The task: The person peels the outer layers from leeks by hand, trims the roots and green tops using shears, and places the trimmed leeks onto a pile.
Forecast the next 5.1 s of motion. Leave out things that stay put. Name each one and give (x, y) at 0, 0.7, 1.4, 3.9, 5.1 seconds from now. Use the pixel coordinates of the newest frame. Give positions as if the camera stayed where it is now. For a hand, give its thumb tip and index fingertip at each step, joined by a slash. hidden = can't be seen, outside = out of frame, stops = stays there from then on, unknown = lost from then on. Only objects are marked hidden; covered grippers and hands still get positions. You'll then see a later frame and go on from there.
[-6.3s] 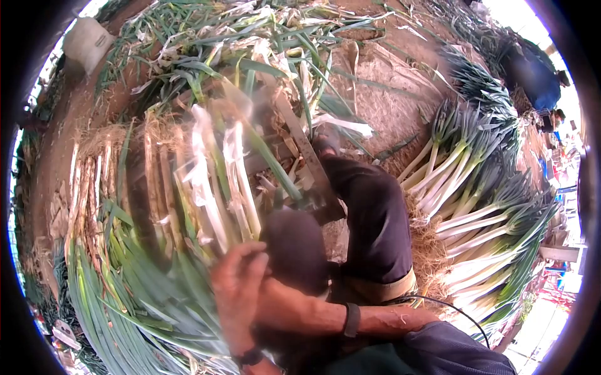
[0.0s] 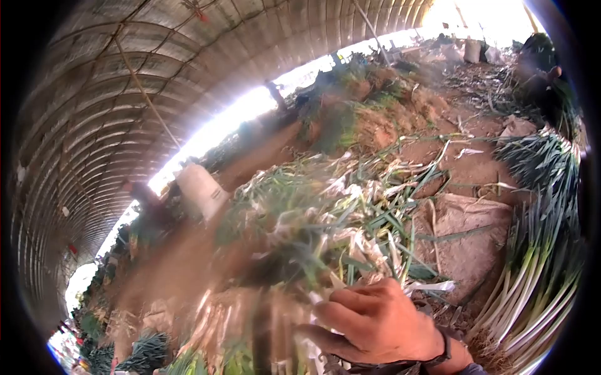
dark metal shears-like tool: hidden (335, 355) (336, 355) hidden (323, 373)

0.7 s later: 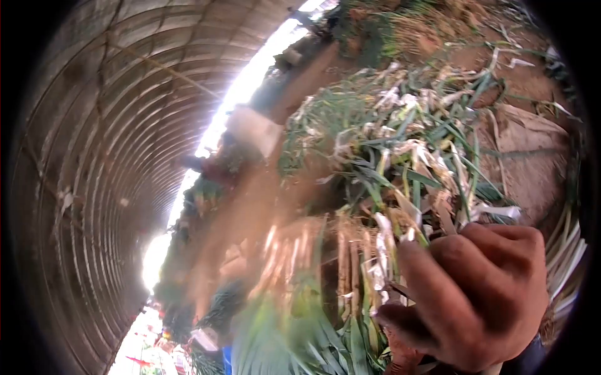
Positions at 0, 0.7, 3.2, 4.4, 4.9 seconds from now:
dark metal shears-like tool: (398, 292) (400, 293) hidden (386, 311) (382, 308)
left hand: (421, 325)/(423, 318) (420, 323)/(422, 316) (416, 326)/(415, 318) (410, 330)/(408, 320) (409, 327)/(408, 318)
right hand: (394, 302)/(420, 255) (430, 318)/(417, 293) (403, 374)/(419, 342) (349, 274)/(360, 253) (356, 251)/(364, 234)

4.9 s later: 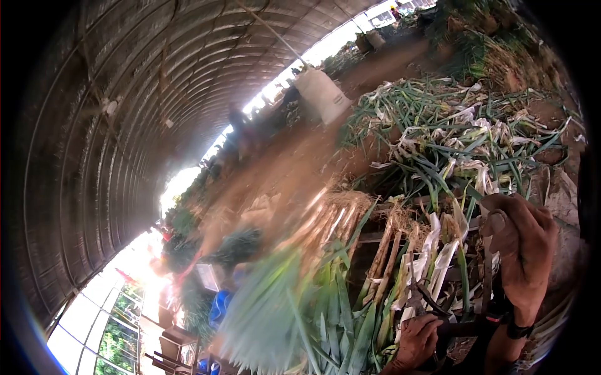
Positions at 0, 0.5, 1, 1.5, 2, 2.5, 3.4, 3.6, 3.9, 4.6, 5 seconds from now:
right hand: (492, 217)/(494, 207) (500, 222)/(504, 208) (568, 200)/(562, 184) unknown

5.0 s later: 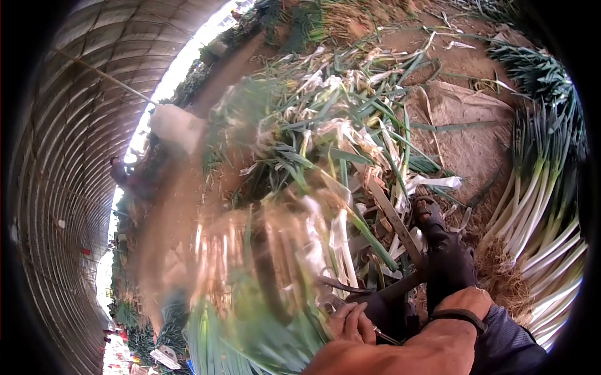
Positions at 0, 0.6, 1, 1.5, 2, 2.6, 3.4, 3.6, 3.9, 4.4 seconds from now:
right hand: (222, 353)/(235, 299) (314, 344)/(324, 310) (340, 331)/(348, 306) (351, 311)/(357, 294) (340, 292)/(346, 280) (440, 262)/(442, 259) (419, 331)/(436, 280) outside outside outside

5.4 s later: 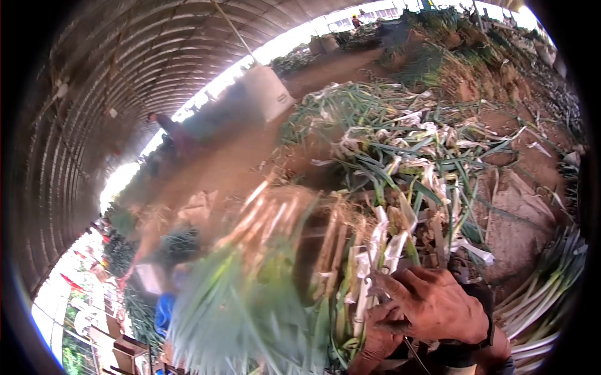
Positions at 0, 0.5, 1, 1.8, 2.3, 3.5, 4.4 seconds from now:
dark metal shears-like tool: (377, 290) (384, 295) (385, 294) hidden hidden (419, 299) (410, 306)
left hand: (406, 318)/(405, 308) (401, 321)/(403, 312) (397, 322)/(399, 310) (397, 322)/(402, 314) (397, 323)/(401, 313) (316, 286)/(307, 284) (361, 287)/(350, 269)
right hand: (386, 319)/(389, 277) (398, 357)/(404, 318) (396, 335)/(403, 301) (402, 323)/(402, 302) (404, 324)/(405, 299) (417, 322)/(431, 290) (416, 331)/(421, 300)

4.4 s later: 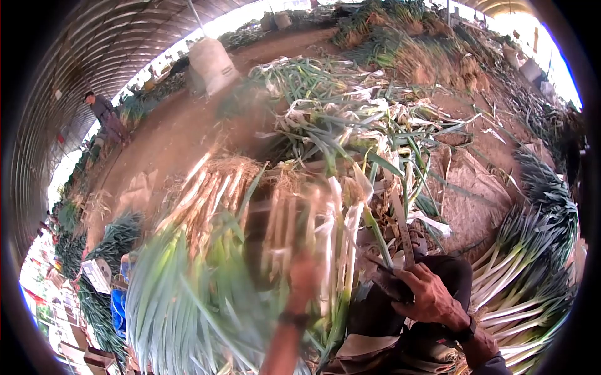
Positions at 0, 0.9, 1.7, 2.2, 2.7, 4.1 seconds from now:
dark metal shears-like tool: (387, 279) (383, 296) (372, 292) (333, 310) (319, 317) (301, 254)
left hand: (321, 263)/(306, 244) (333, 291)/(325, 283) (312, 285)/(308, 281) (304, 300)/(297, 292) (294, 294)/(280, 288) (293, 281)/(284, 277)
right hand: (398, 305)/(399, 271) (397, 320)/(396, 283) (386, 317)/(386, 279) (349, 334)/(345, 299) (334, 339)/(330, 306) (308, 272)/(311, 249)

